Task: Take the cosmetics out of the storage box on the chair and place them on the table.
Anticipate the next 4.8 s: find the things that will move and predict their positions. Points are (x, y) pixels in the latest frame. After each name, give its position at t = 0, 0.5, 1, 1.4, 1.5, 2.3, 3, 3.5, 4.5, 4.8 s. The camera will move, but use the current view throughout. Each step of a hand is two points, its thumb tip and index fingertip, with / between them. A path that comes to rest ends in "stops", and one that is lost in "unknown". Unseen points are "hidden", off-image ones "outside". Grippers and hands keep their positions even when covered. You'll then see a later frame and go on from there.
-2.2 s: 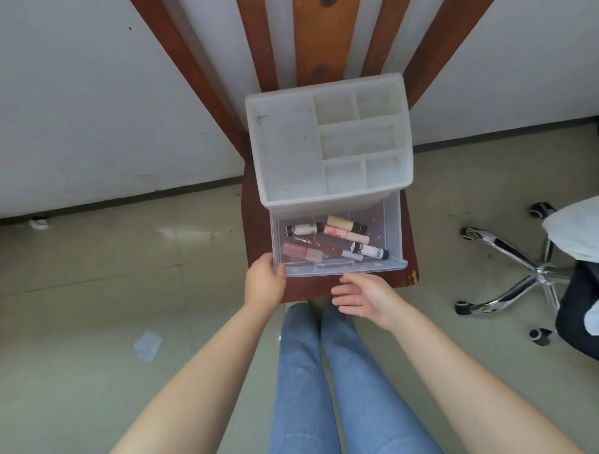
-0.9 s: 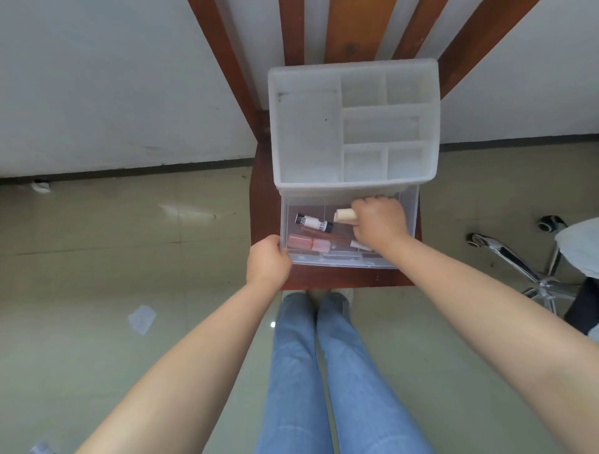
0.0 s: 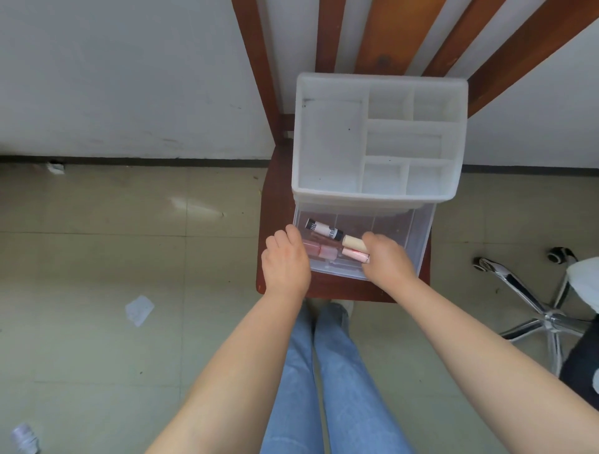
clear plastic drawer: (363, 242) (352, 238) (352, 238) (352, 238) (352, 238) (363, 205) (347, 208) stops
bunch of beige, pink and white cosmetic tubes: (358, 249) (373, 303) (374, 303) (377, 298) (378, 297) (350, 238) (394, 250) outside hidden hidden
bunch of lip glosses and a small tube: (322, 242) (322, 242) (336, 241) (344, 247) (345, 245) (286, 222) (311, 223) outside hidden hidden
left hand: (291, 279)/(287, 257) (286, 248)/(288, 205) (315, 242)/(333, 223) (331, 253)/(336, 240) (331, 253)/(337, 241) (270, 245)/(264, 237) (288, 242)/(289, 234) outside unknown
right hand: (367, 259)/(363, 248) (384, 315)/(375, 292) (384, 311)/(385, 269) (390, 308)/(391, 265) (391, 308)/(390, 265) (377, 239)/(359, 210) (418, 254)/(405, 237) outside unknown

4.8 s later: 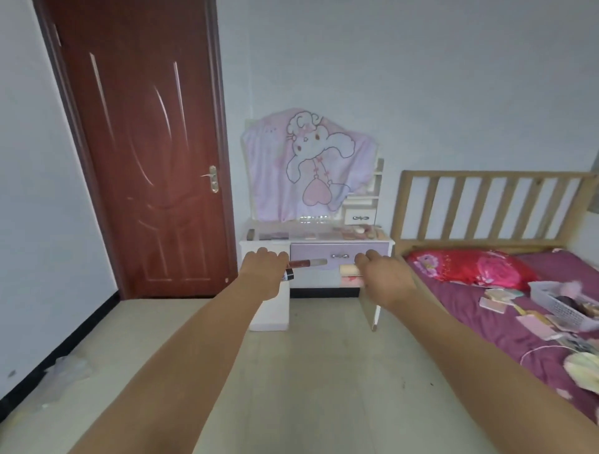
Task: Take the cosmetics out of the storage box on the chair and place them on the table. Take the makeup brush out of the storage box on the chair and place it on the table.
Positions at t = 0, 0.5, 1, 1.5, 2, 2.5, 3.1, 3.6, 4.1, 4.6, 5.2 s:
bunch of beige, pink and white cosmetic tubes: (353, 274) (361, 224) (329, 198) (310, 216) (295, 226) (294, 222) hidden hidden hidden hidden hidden
bunch of lip glosses and a small tube: (296, 267) (329, 217) (307, 196) (292, 215) (285, 226) (284, 223) hidden hidden hidden hidden hidden
left hand: (264, 274)/(276, 258) (315, 216)/(320, 211) (298, 195)/(300, 192) (286, 215)/(287, 213) (287, 228)/(282, 226) (285, 227)/(279, 222) (233, 213)/(221, 210) (309, 311)/(304, 321) outside unknown
right hand: (375, 277)/(360, 259) (373, 222)/(365, 215) (333, 199)/(332, 195) (313, 215)/(310, 213) (296, 226)/(297, 223) (295, 224)/(296, 219) (239, 210)/(227, 205) (283, 298)/(256, 302) outside unknown

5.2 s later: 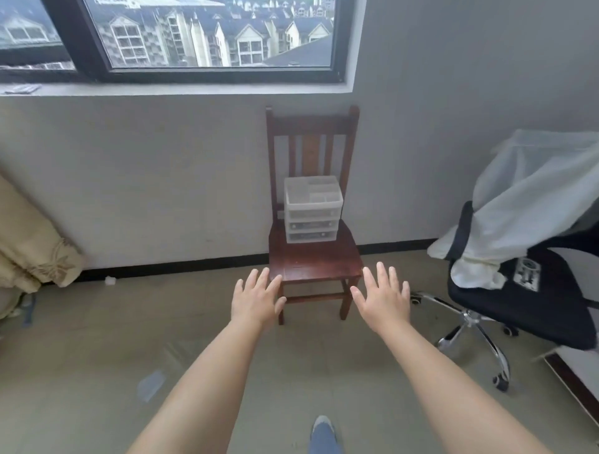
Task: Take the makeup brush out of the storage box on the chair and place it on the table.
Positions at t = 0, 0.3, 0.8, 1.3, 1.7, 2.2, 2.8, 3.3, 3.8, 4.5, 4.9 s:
clear plastic drawer: (313, 226) (313, 226) (313, 226) (312, 224) (315, 235) stops
bunch of yellow and pink makeup brushes: hidden hidden hidden hidden (317, 225) (317, 225) (314, 233) (318, 237) (337, 240) (333, 239) (331, 248)
left hand: (283, 292)/(278, 270) (281, 224)/(277, 212) (284, 204)/(282, 196) (277, 217)/(284, 207) (278, 217)/(284, 206) (291, 242)/(282, 242) (288, 242)/(286, 247) (288, 242)/(286, 246) (293, 234)/(292, 234) (304, 240)/(299, 230) (303, 241)/(302, 239)
right hand: (354, 285)/(366, 265) (332, 221)/(339, 211) (312, 216)/(318, 217) (313, 226)/(313, 219) (316, 237)/(314, 235) (315, 245)/(313, 254) (321, 240)/(312, 232) (324, 241)/(321, 238) (335, 252)/(333, 247) (328, 251)/(328, 245) (337, 260)/(335, 253)

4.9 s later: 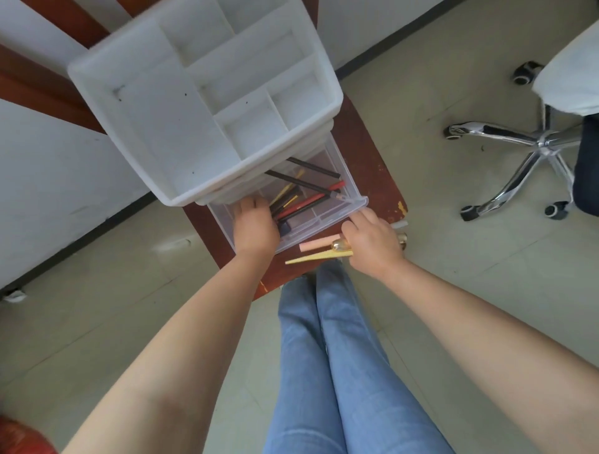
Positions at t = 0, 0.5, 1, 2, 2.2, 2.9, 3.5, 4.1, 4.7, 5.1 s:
clear plastic drawer: (288, 198) (288, 198) (288, 198) (285, 201) (279, 195) (261, 174) hidden hidden hidden hidden
bunch of yellow and pink makeup brushes: (344, 247) (346, 256) (344, 255) (336, 266) (312, 264) (353, 247) outside outside hidden outside
bunch of black and red makeup pencils: (292, 199) (312, 190) (293, 205) (287, 225) (257, 220) (239, 212) outside outside outside outside
left hand: (265, 220)/(258, 203) (304, 215)/(301, 157) (280, 203)/(282, 194) (275, 237)/(271, 227) (236, 240)/(233, 224) (208, 237)/(203, 221) outside outside unknown
right hand: (362, 254)/(354, 243) (364, 253)/(354, 246) (361, 254)/(352, 247) (345, 261)/(341, 252) (321, 260)/(313, 249) (368, 246)/(358, 234) outside outside unknown

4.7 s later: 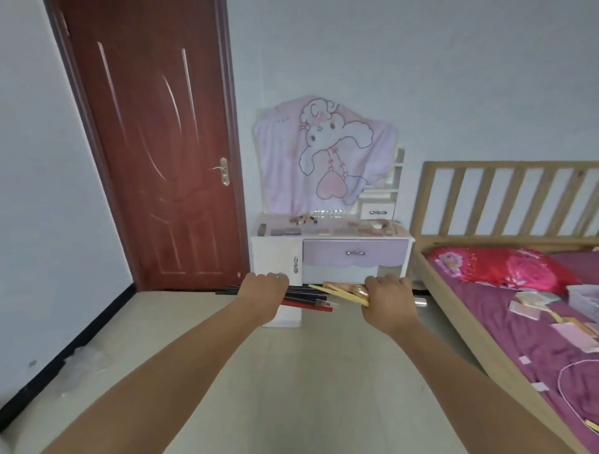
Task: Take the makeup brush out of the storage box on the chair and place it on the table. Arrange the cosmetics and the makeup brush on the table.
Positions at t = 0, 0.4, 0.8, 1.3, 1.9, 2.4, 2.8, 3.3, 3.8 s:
bunch of yellow and pink makeup brushes: (360, 294) (368, 230) (352, 198) (351, 204) (338, 221) stops
bunch of black and red makeup pencils: (288, 296) (323, 235) (311, 205) (315, 208) (324, 227) (327, 221) stops
left hand: (264, 291)/(278, 276) (312, 231)/(316, 226) (305, 199)/(307, 196) (311, 202)/(311, 202) (323, 220)/(322, 222) (323, 215)/(321, 216) (286, 216)/(285, 217) (264, 231)/(257, 233) (260, 233)/(256, 234)
right hand: (369, 297)/(368, 289) (372, 233)/(371, 231) (353, 200)/(354, 199) (351, 206)/(352, 205) (336, 222)/(337, 219) (335, 217)/(335, 216) (307, 215)/(306, 216) (274, 226)/(274, 227) (276, 229)/(278, 230)

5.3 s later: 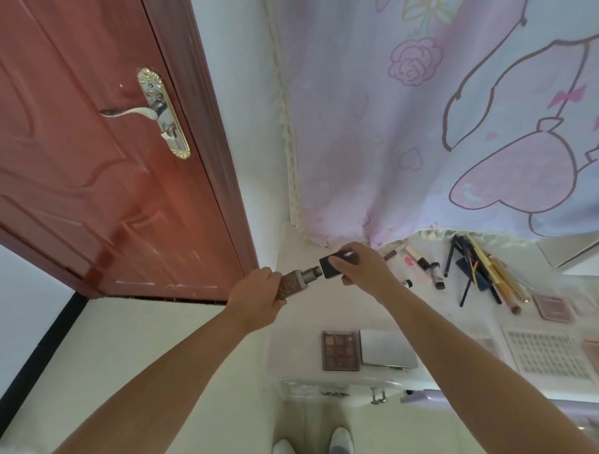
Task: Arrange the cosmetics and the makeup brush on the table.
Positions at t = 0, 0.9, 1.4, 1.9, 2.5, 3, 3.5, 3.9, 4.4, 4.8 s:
brown foundation bottle: (294, 282) (293, 339) (301, 336) stops
black square bottle cap: (334, 265) (301, 319) (300, 325) stops
brown nine-pan eyeshadow palette: (341, 351) (341, 351) (341, 351) (339, 352) (388, 308) (381, 305) (342, 368) (327, 359) stops
left hand: (288, 294)/(282, 277) (305, 358)/(292, 333) (300, 343)/(301, 324) (282, 372)/(278, 356) (379, 320)/(365, 272) (364, 314)/(359, 263) (328, 390)/(327, 368) (316, 374)/(311, 367) (311, 369)/(301, 365) (313, 409)/(305, 398)
right hand: (329, 258)/(334, 255) (300, 322)/(291, 295) (327, 338)/(314, 311) (345, 372)/(331, 334) (392, 333)/(383, 297) (395, 300)/(377, 282) (356, 309)/(352, 330) (344, 310)/(346, 315) (382, 336)/(381, 316) (390, 369)/(384, 328)

